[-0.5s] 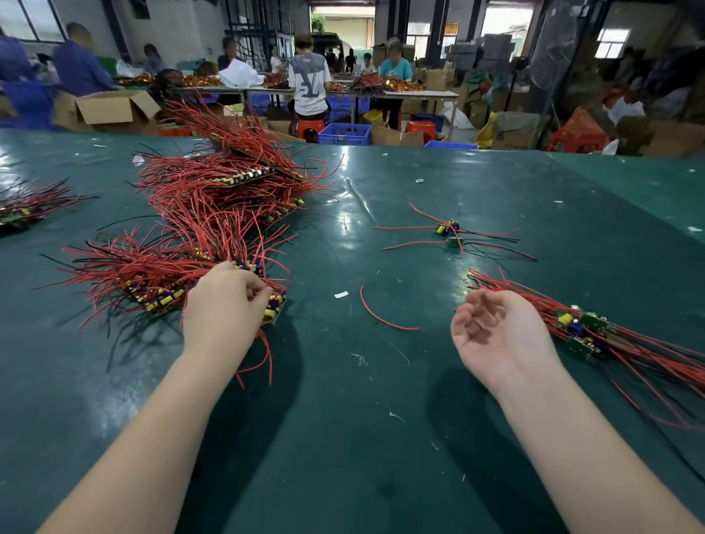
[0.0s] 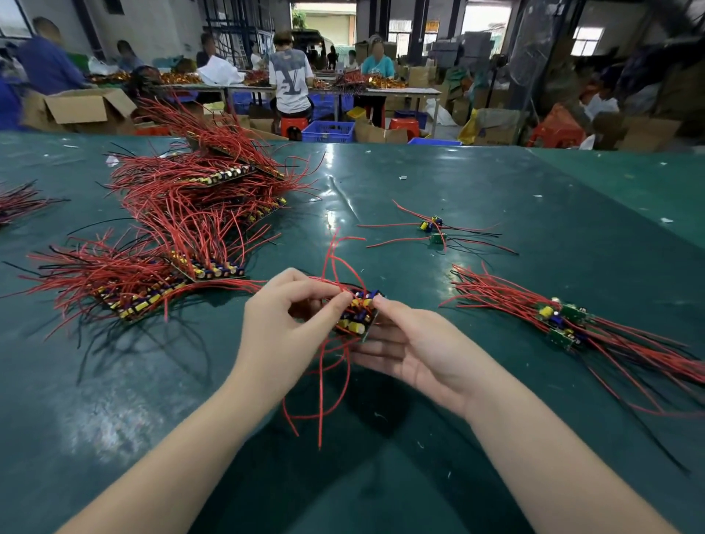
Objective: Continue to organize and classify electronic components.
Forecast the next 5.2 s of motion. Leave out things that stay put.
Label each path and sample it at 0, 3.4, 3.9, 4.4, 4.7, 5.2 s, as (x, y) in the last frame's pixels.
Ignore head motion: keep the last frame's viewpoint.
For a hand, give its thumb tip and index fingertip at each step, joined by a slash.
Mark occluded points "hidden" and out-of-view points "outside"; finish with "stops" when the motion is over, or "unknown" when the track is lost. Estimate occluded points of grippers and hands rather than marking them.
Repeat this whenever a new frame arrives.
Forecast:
circuit board panel with red wires: (348, 314) hidden hidden (210, 280) (220, 282) (213, 292)
small wired circuit board: (368, 302) (395, 291) (397, 298) (427, 286) (428, 285) (413, 285)
small wired circuit board: (358, 324) (386, 315) (387, 314) (415, 300) (417, 297) (395, 294)
right hand: (368, 301)/(348, 313) (393, 294)/(384, 295) (397, 304)/(400, 292) (425, 294)/(424, 281) (425, 294)/(423, 279) (404, 294)/(400, 282)

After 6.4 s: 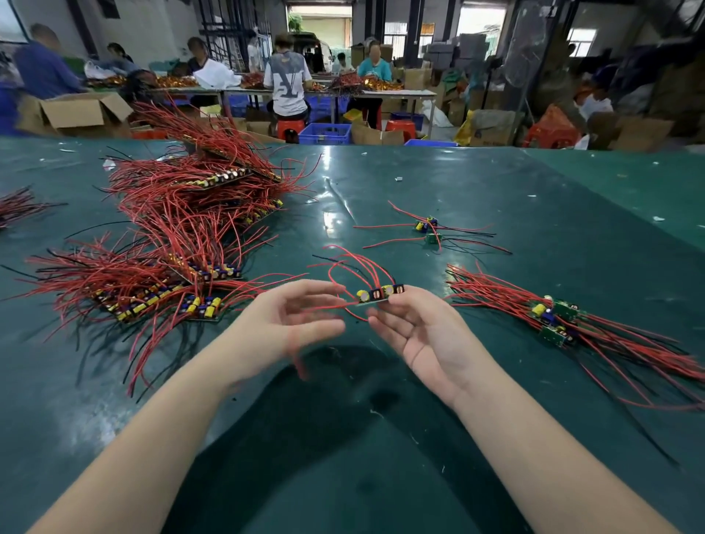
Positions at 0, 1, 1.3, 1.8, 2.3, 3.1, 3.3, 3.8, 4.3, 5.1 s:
small wired circuit board: (391, 291) (365, 307) (368, 306) (366, 304) (368, 304) (370, 316) (368, 316) (387, 286) (371, 301) (351, 313)
small wired circuit board: (368, 295) (343, 308) (343, 306) (340, 304) (343, 304) (345, 318) (341, 316) (304, 285) (274, 319) hidden
left hand: (340, 328)/(345, 292) (336, 313)/(339, 297) (331, 311)/(341, 297) (338, 312)/(341, 309) (343, 308)/(348, 308) (345, 325)/(343, 322) (348, 320)/(350, 316) (305, 277)/(311, 292) (270, 266)/(252, 285) (343, 296)/(349, 299)
right hand: (382, 299)/(385, 288) (362, 316)/(349, 310) (367, 314)/(350, 314) (366, 312)/(352, 311) (371, 313)/(356, 308) (369, 321)/(352, 321) (367, 313)/(346, 315) (393, 288)/(381, 292) (364, 303)/(363, 309) (341, 325)/(358, 323)

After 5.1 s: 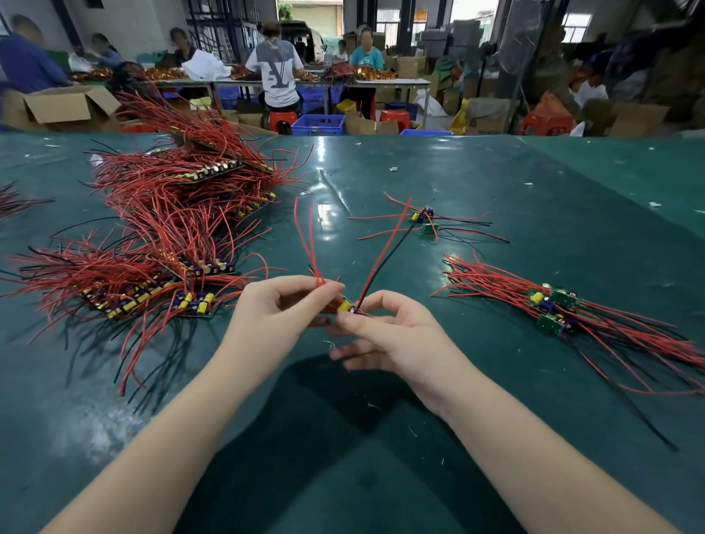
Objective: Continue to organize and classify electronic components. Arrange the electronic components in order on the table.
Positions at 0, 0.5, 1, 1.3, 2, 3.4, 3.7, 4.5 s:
small wired circuit board: (345, 306) (343, 297) (350, 292) (346, 298) (352, 291) (346, 299) (342, 295) (342, 292)
left hand: (336, 288)/(343, 291) (326, 286)/(337, 285) (346, 296)/(339, 283) (350, 305)/(350, 291) (342, 298)/(348, 278) (338, 306)/(349, 290) (331, 297)/(342, 287) (339, 298)/(343, 283)
right hand: (335, 318)/(352, 315) (346, 299)/(352, 297) (365, 290)/(362, 287) (358, 296)/(354, 289) (373, 281)/(362, 277) (373, 286)/(379, 280) (361, 295)/(374, 287) (371, 284)/(378, 276)

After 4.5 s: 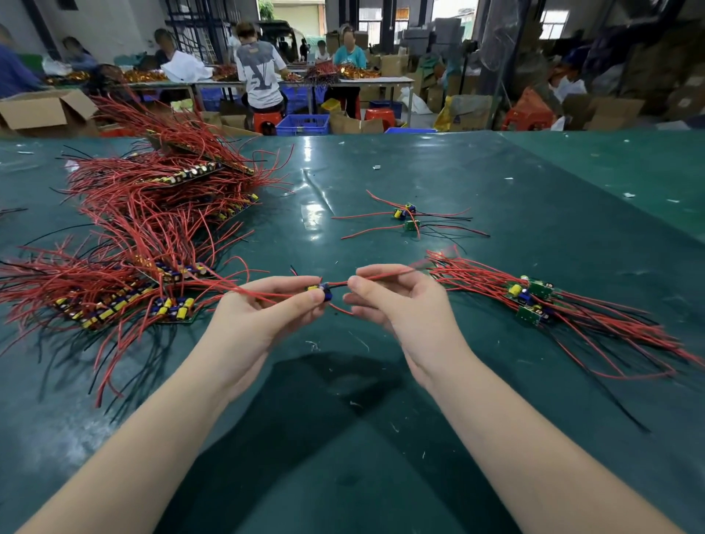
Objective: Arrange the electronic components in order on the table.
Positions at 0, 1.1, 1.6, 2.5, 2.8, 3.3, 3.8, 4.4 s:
small wired circuit board: (321, 292) (325, 310) (310, 298) (303, 293) (304, 295) (308, 288) (320, 297) (326, 299)
left hand: (316, 299)/(321, 283) (315, 313)/(326, 299) (302, 301)/(311, 289) (294, 294)/(304, 285) (294, 298)/(306, 288) (297, 290)/(307, 278) (312, 301)/(321, 288) (318, 302)/(323, 289)
right hand: (350, 283)/(356, 275) (382, 277)/(385, 271) (409, 260)/(404, 254) (420, 237)/(405, 246) (416, 249)/(408, 251) (390, 249)/(369, 251) (343, 295)/(346, 290) (353, 278)/(349, 281)

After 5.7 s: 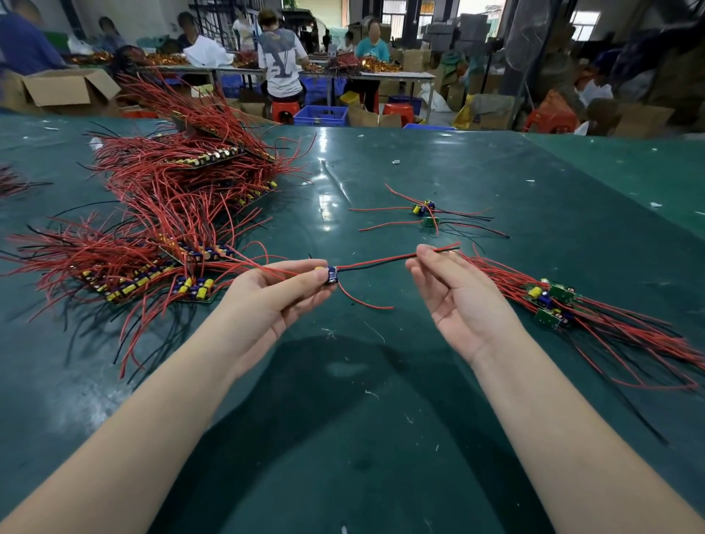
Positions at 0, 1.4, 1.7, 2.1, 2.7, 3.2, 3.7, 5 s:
small wired circuit board: (329, 275) (352, 279) (357, 280) (355, 283) (354, 283) (362, 278) (355, 276) (352, 288)
left hand: (319, 275)/(326, 267) (322, 267)/(331, 256) (335, 281)/(348, 262) (334, 280)/(338, 268) (334, 275)/(335, 262) (340, 278)/(347, 265) (325, 264)/(332, 250) (276, 250)/(283, 242)
right hand: (417, 252)/(420, 250) (356, 284)/(349, 276) (361, 278)/(351, 278) (358, 280)/(349, 282) (356, 281)/(350, 280) (352, 289)/(357, 271) (350, 281)/(349, 272) (348, 291)/(347, 286)

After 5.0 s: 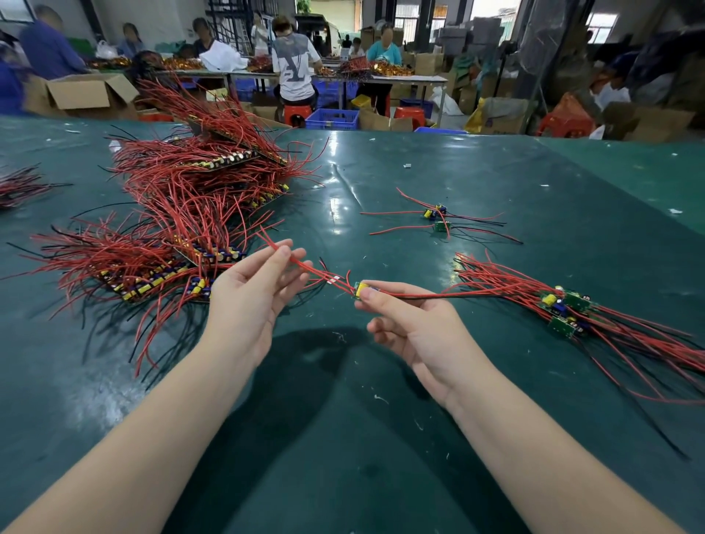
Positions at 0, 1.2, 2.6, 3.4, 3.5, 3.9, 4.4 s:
left hand: (288, 252)/(294, 244) (268, 246)/(274, 239) (320, 263)/(344, 262) (316, 264)/(316, 248) (321, 268)/(321, 248) (321, 272)/(329, 260) (307, 262)/(313, 262)
right hand: (358, 294)/(357, 289) (361, 291)/(358, 290) (364, 292)/(361, 286) (391, 269)/(380, 267) (369, 288)/(367, 275) (365, 293)/(361, 286) (363, 293)/(354, 290)

